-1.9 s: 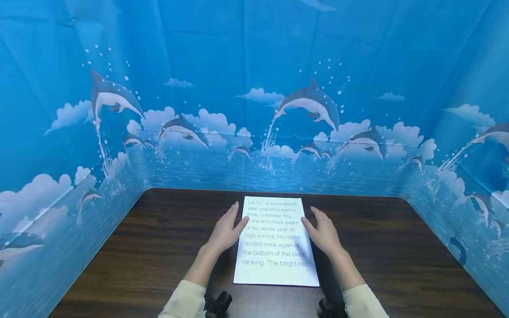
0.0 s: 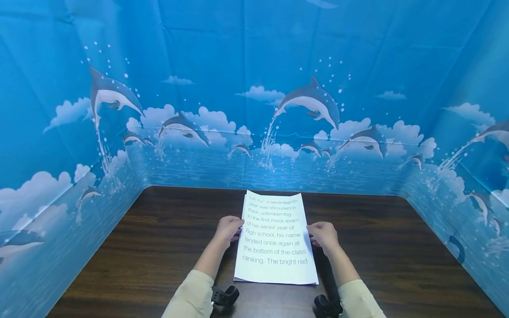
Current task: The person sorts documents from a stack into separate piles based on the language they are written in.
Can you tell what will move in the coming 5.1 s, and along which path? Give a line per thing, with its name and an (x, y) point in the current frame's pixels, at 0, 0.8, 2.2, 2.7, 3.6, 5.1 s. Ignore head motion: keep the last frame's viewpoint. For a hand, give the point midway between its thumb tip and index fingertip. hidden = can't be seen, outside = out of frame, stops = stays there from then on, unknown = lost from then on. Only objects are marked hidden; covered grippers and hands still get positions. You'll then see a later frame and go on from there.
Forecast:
white sheet with English text: (275, 234) (275, 237) (210, 209) (197, 219) (193, 236) (194, 235)
left hand: (236, 221) (235, 231) (168, 207) (152, 215) (150, 232) (182, 203)
right hand: (304, 227) (302, 236) (243, 208) (228, 216) (220, 232) (262, 202)

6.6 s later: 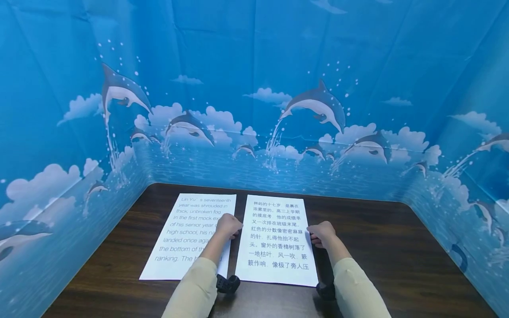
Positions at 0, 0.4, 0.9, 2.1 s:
left hand: (235, 227) (233, 229) (233, 226) (243, 220)

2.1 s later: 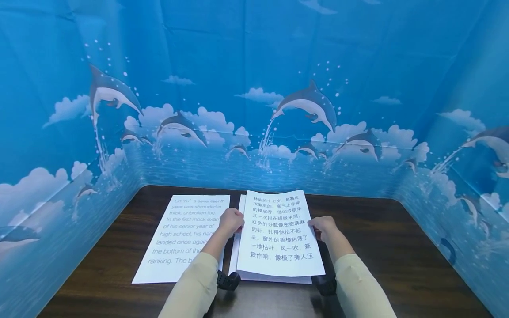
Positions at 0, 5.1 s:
white sheet with Chinese text: (278, 231) (340, 240)
left hand: (237, 220) (299, 215)

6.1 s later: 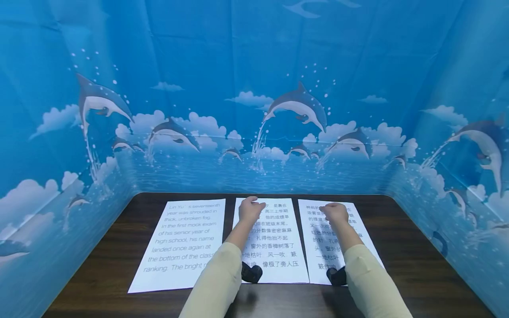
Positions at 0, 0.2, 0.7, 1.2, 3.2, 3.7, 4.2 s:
white sheet with Chinese text: (266, 237) (266, 237) (266, 237) (266, 237) (266, 237) (267, 235) (277, 224)
left hand: (255, 200) (246, 200) (232, 207) (225, 220) (226, 225) (228, 222) (236, 213)
right hand: (319, 207) (312, 208) (297, 214) (293, 225) (294, 229) (295, 228) (306, 220)

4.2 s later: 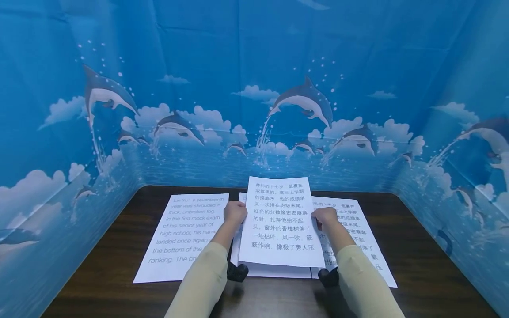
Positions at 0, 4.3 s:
white sheet with Chinese text: (280, 220) (343, 234)
left hand: (240, 208) (306, 230)

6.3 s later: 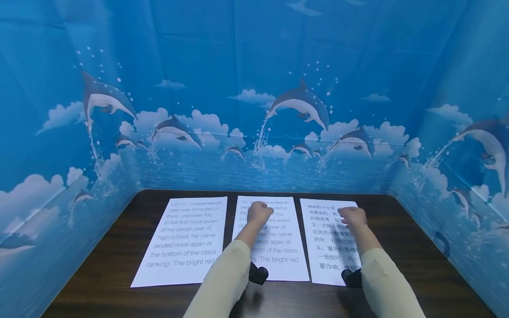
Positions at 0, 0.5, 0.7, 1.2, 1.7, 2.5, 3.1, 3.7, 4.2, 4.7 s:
white sheet with English text: (267, 234) (267, 234) (267, 234) (267, 234) (267, 234) (266, 234) (266, 236) (264, 232) (261, 225) (247, 218)
left hand: (264, 209) (245, 207) (239, 208) (228, 217) (229, 222) (228, 219) (227, 224) (225, 221) (221, 217) (208, 211)
right hand: (337, 210) (315, 209) (309, 211) (297, 220) (295, 223) (295, 222) (294, 229) (293, 227) (289, 221) (277, 216)

